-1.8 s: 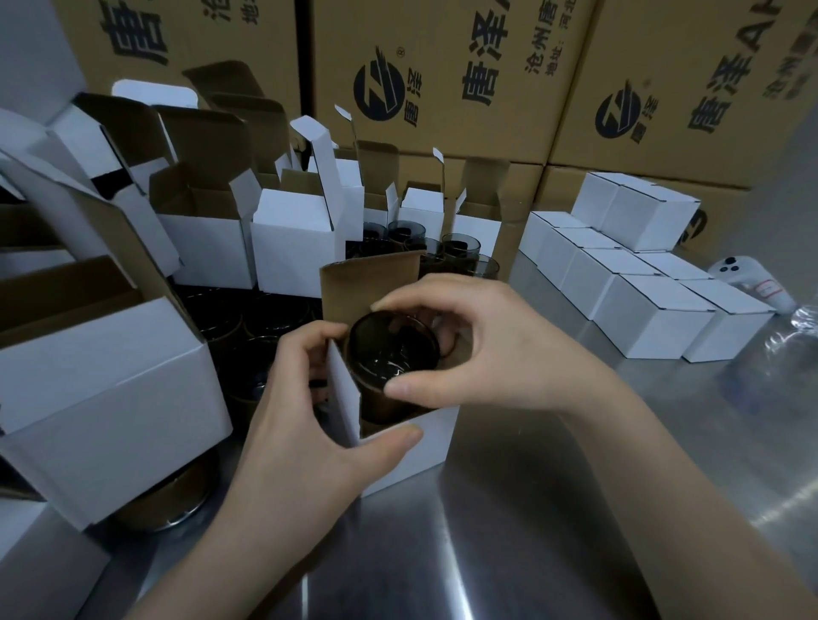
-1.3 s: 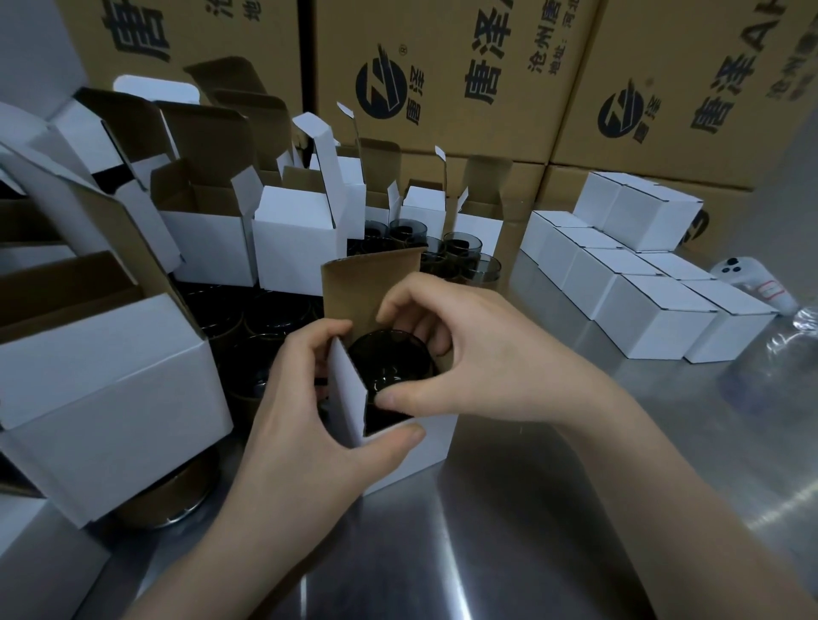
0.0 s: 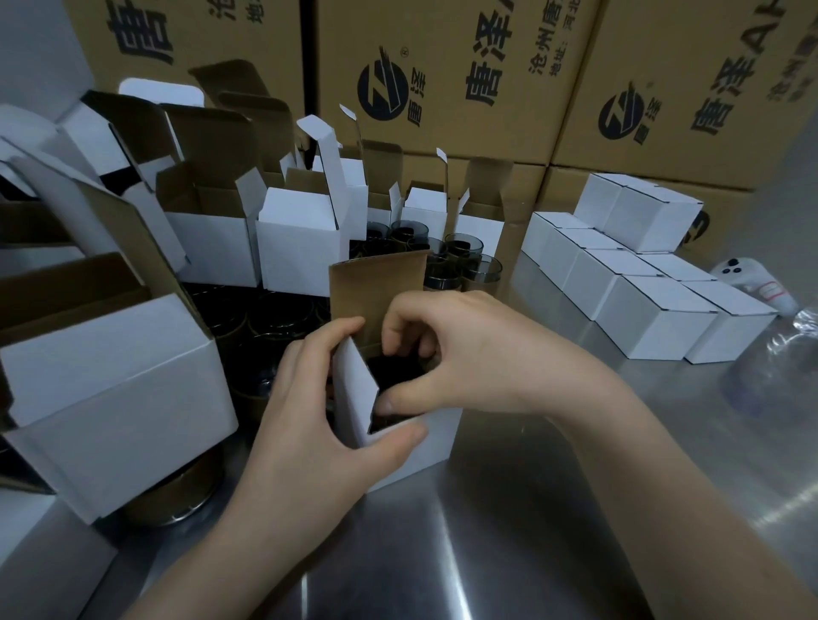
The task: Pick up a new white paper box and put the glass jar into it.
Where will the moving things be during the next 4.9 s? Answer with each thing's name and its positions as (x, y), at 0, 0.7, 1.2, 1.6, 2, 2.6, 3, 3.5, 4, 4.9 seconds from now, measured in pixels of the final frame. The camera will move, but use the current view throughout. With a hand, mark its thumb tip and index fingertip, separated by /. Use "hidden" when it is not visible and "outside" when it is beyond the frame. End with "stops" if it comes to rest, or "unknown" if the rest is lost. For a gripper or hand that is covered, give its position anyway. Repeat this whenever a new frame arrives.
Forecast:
white paper box: (400, 415) (406, 425) (403, 433) (400, 437) (399, 454) (408, 455) (407, 445) (408, 447) (403, 443) (408, 413)
left hand: (428, 445)/(376, 322) (379, 390)/(382, 320) (383, 395)/(364, 304) (384, 398)/(381, 359) (343, 369)/(380, 356) (393, 384)/(420, 358) (396, 391)/(418, 355) (418, 422)/(426, 360) (413, 419)/(428, 370) (410, 431)/(399, 321)
right hand: (373, 403)/(388, 357) (427, 338)/(400, 294) (411, 363)/(386, 330) (449, 356)/(391, 348) (422, 381)/(384, 348) (412, 389)/(386, 358) (417, 405)/(395, 362) (417, 379)/(391, 360) (413, 403)/(389, 367) (391, 418)/(415, 357)

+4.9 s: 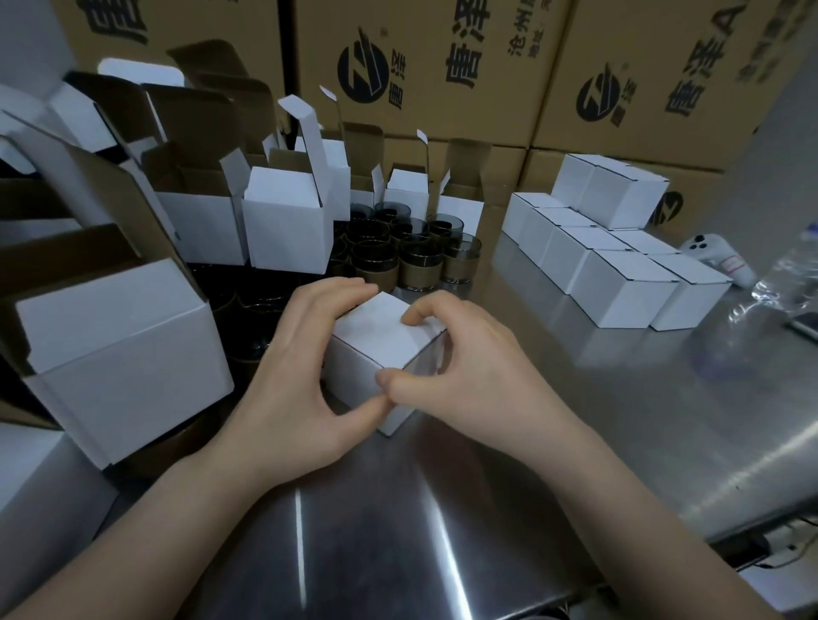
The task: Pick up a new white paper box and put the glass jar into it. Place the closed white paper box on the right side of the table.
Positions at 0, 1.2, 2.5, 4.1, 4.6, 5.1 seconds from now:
white paper box: (386, 355) (667, 212) (654, 215) stops
white paper box: (289, 220) (289, 220) (289, 220) (416, 368) (433, 414) (417, 385)
glass jar with brown sleeve: hidden (326, 329) (326, 329) (326, 329) (373, 313) (407, 301)
left hand: (393, 386)/(381, 288) (408, 420)/(414, 424) (396, 407)/(404, 419) (424, 412)/(376, 271) (433, 460)/(402, 314) (428, 433)/(383, 305)
right hand: (375, 377)/(397, 322) (660, 196)/(707, 183) (279, 169)/(336, 129) (445, 198)/(392, 231) unknown

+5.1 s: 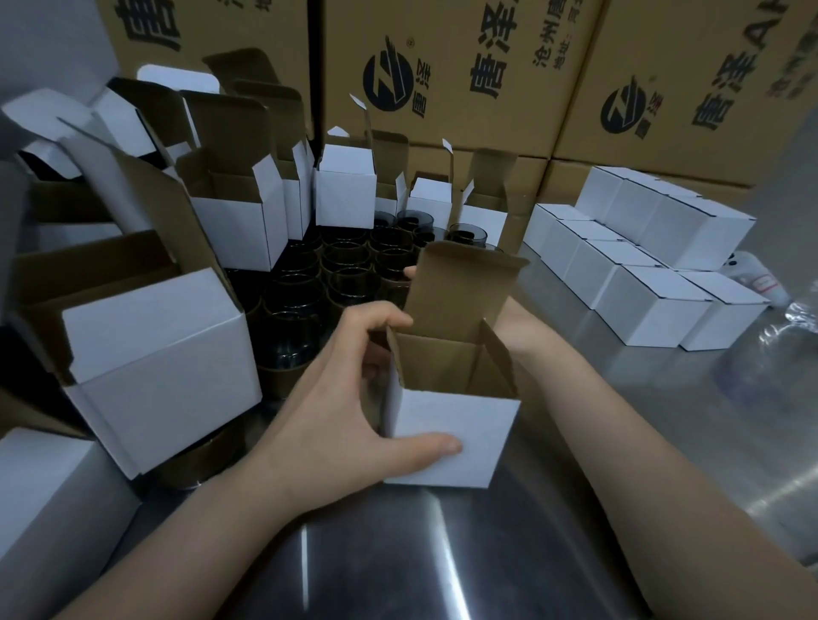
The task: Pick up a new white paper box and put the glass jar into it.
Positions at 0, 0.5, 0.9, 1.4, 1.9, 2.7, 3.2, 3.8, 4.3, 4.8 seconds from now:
white paper box: (450, 403) (413, 362) (409, 362) (409, 361) (410, 359) (414, 365) stops
glass jar with brown sleeve: (434, 313) (459, 304) (459, 309) (460, 309) (492, 269) (391, 281) (410, 300) (414, 318) (410, 330) (402, 339)
left hand: (462, 454)/(419, 320) (422, 399)/(381, 306) (420, 395)/(389, 310) (425, 374)/(383, 306) (420, 375)/(374, 310) (423, 375)/(371, 306) (428, 378)/(372, 319) stops
right hand: (436, 326)/(421, 313) (460, 322)/(445, 282) (465, 318)/(449, 279) (441, 310)/(448, 277) (528, 243)/(470, 245) (419, 279)/(405, 222) (403, 299)/(399, 251) (390, 326)/(407, 278) (376, 345)/(411, 304) (373, 364)/(432, 332)

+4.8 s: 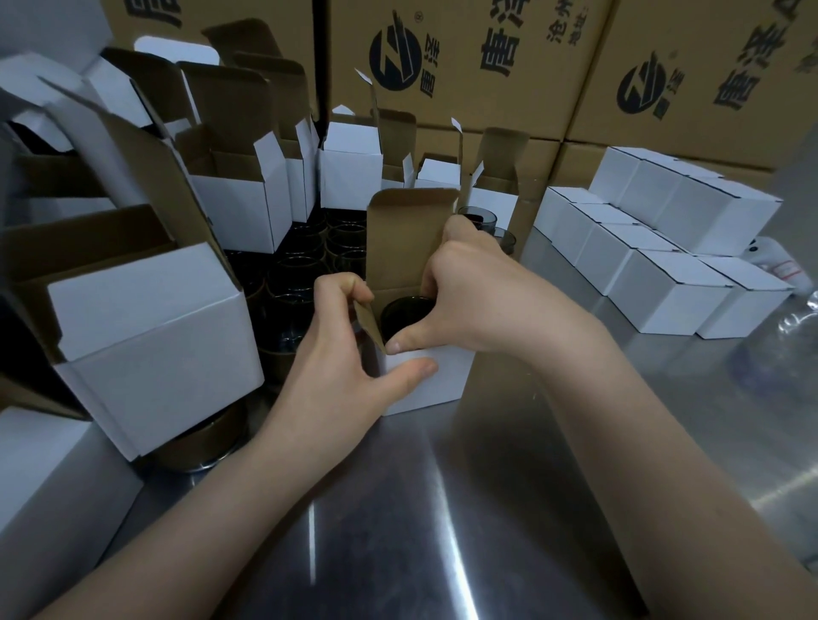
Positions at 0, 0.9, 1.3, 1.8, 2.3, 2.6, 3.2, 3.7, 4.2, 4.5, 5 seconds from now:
white paper box: (422, 355) (420, 342) stops
left hand: (436, 368)/(373, 304) (423, 351)/(381, 239) (410, 346)/(374, 256) (389, 311)/(399, 273) (386, 312)/(366, 243) (397, 309)/(409, 273) (424, 376)/(402, 291) (412, 353)/(399, 291) (413, 351)/(401, 290) (410, 334)/(401, 286) (411, 329)/(402, 283)
right hand: (379, 348)/(440, 315) (497, 251)/(480, 226) (444, 272)/(442, 242) (429, 288)/(419, 260) (432, 290)/(413, 268) (431, 284)/(410, 272) (434, 309)/(409, 277) (426, 329)/(408, 280) (420, 345)/(400, 282) (422, 326)/(400, 280) (426, 329)/(400, 281)

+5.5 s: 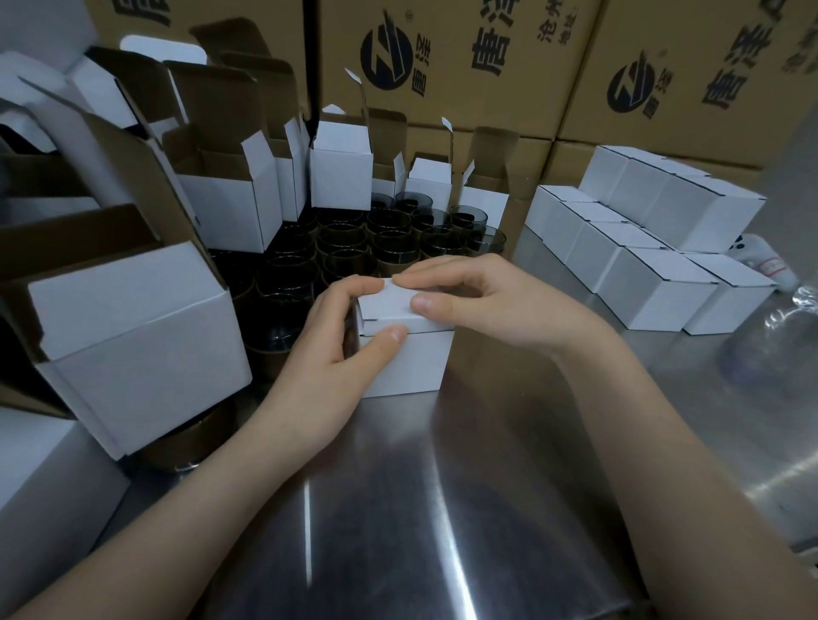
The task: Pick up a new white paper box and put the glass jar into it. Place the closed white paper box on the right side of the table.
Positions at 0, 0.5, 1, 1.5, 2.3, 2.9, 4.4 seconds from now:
white paper box: (405, 339) (405, 338) (405, 340) (406, 337) (400, 327) (445, 282) (750, 238)
left hand: (397, 330)/(389, 284) (392, 323)/(386, 283) (391, 327)/(393, 278) (417, 350)/(393, 272) (431, 390)/(375, 292) (421, 373)/(416, 315) (447, 416)/(454, 423)
right hand: (413, 302)/(393, 286) (408, 314)/(391, 283) (402, 318)/(384, 283) (402, 317)/(389, 286) (385, 343)/(425, 298) (465, 264)/(477, 248) (748, 218)/(815, 213)

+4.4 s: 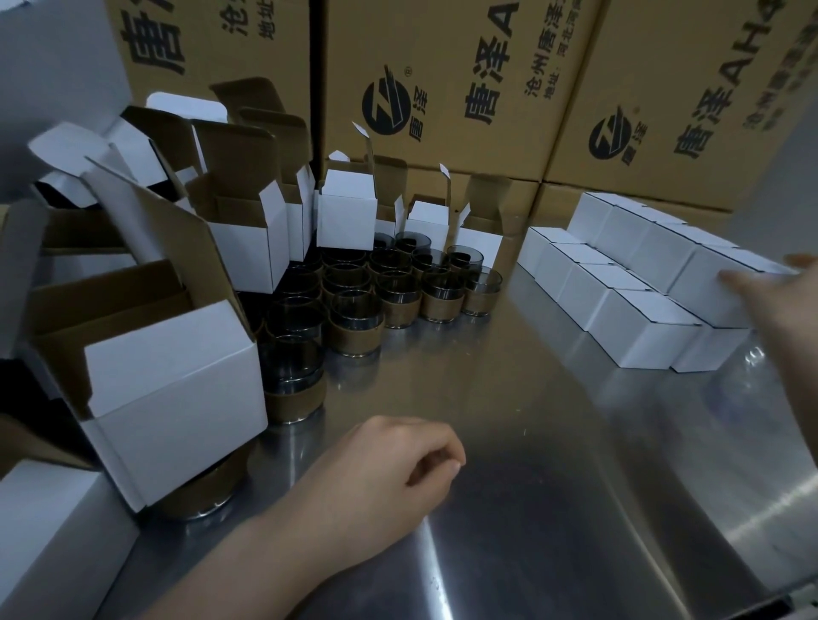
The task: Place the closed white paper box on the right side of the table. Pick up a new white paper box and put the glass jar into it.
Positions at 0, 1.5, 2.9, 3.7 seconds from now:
white paper box: (346, 211) (344, 211) (448, 358) (430, 399)
left hand: (456, 460)/(462, 467) (448, 448)/(458, 455) (411, 373)/(382, 291) (449, 436)/(406, 348)
right hand: (725, 266)/(783, 262) (340, 168)/(356, 150) (485, 246)/(450, 236) (462, 272)/(434, 271)

